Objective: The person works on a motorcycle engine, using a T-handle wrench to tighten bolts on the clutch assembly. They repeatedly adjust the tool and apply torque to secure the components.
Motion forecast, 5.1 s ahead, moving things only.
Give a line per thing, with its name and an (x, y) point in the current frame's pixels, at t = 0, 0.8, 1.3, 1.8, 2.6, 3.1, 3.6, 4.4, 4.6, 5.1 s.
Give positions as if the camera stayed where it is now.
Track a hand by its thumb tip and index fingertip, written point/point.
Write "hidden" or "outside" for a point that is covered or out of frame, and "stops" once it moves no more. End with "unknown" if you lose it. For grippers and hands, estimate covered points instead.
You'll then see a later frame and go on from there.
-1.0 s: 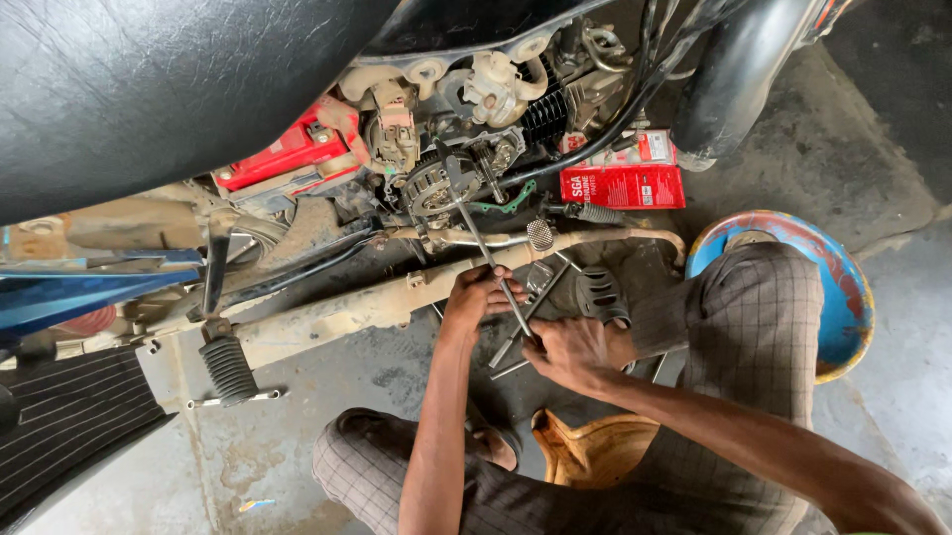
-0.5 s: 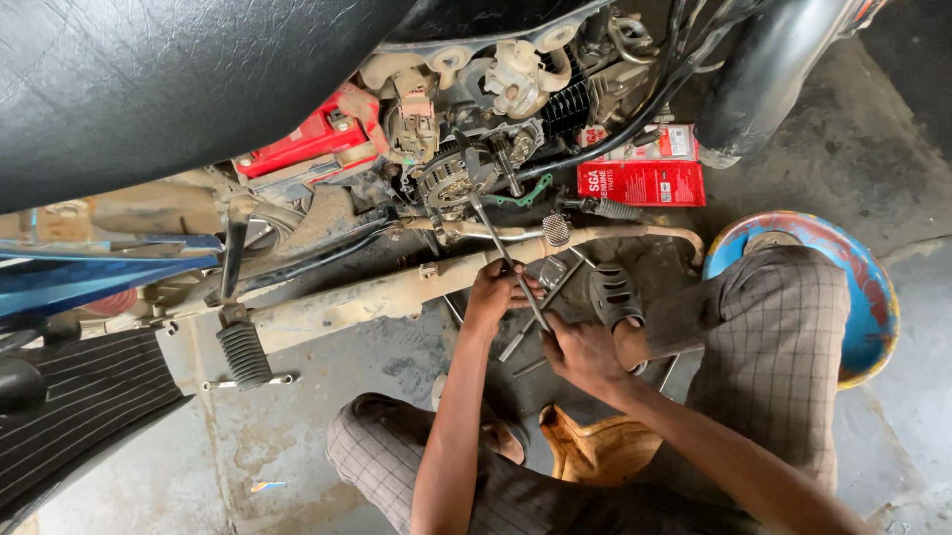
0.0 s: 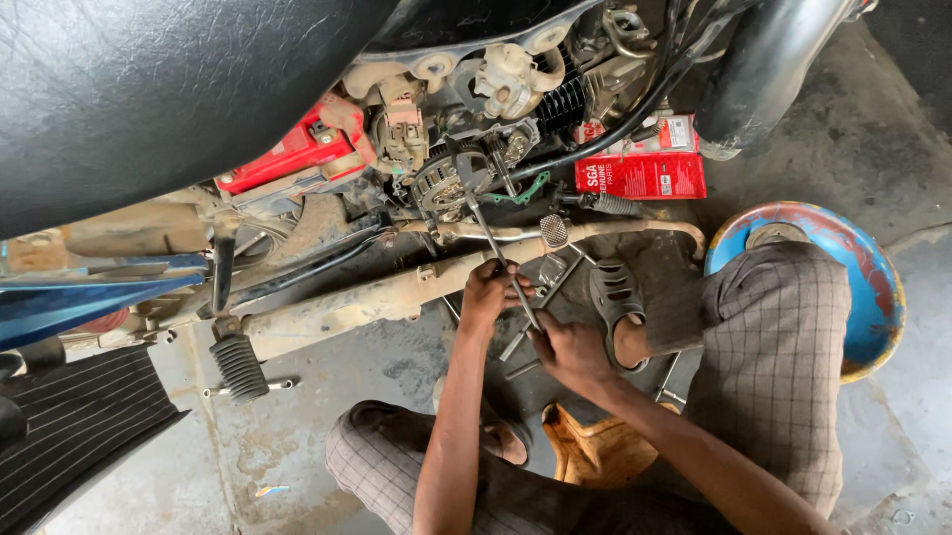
steel T-handle socket wrench: (506, 267) (501, 270) (488, 275) (482, 282) (474, 289) (501, 265) (497, 270) (494, 290) (492, 298) (473, 300)
left hand: (513, 268)/(519, 270) (505, 271)/(511, 273) (489, 273)/(495, 275) (481, 277)/(488, 277) (472, 276)/(481, 277) (505, 261)/(513, 262) (496, 254)/(507, 256) (496, 285)/(502, 287) (495, 296)/(501, 299) (477, 295)/(487, 297)
right hand: (537, 334)/(539, 317) (519, 336)/(529, 325) (513, 343)/(510, 328) (504, 345)/(500, 328) (482, 359)/(489, 351) (522, 343)/(522, 334) (517, 349)/(518, 341) (622, 355)/(621, 343) (615, 346)/(611, 332) (641, 343)/(624, 325)

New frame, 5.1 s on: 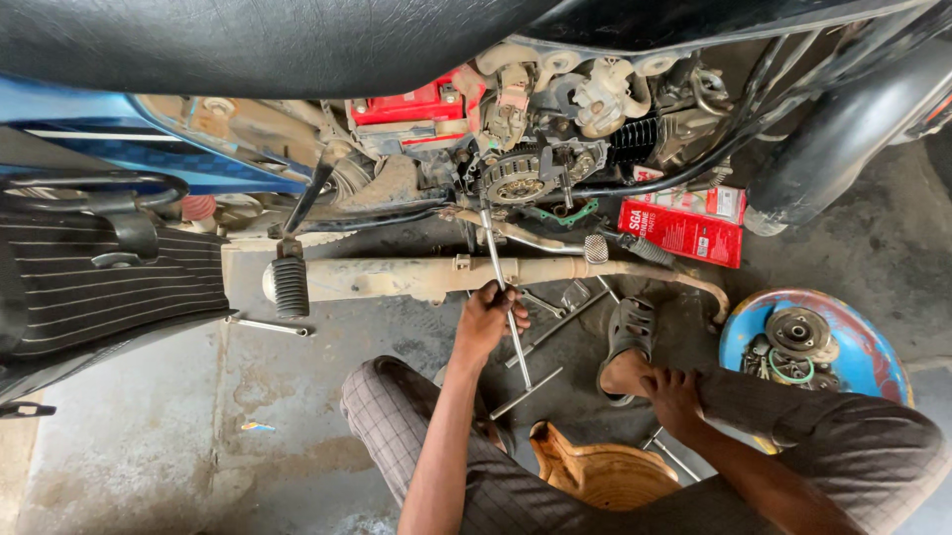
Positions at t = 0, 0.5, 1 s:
steel T-handle socket wrench: (504, 297) (506, 296) (541, 300)
left hand: (509, 293)/(518, 298) (510, 290)/(521, 296) (594, 338)/(584, 333)
right hand: (647, 385)/(636, 363) (654, 394)/(638, 368) (617, 314)/(587, 288)

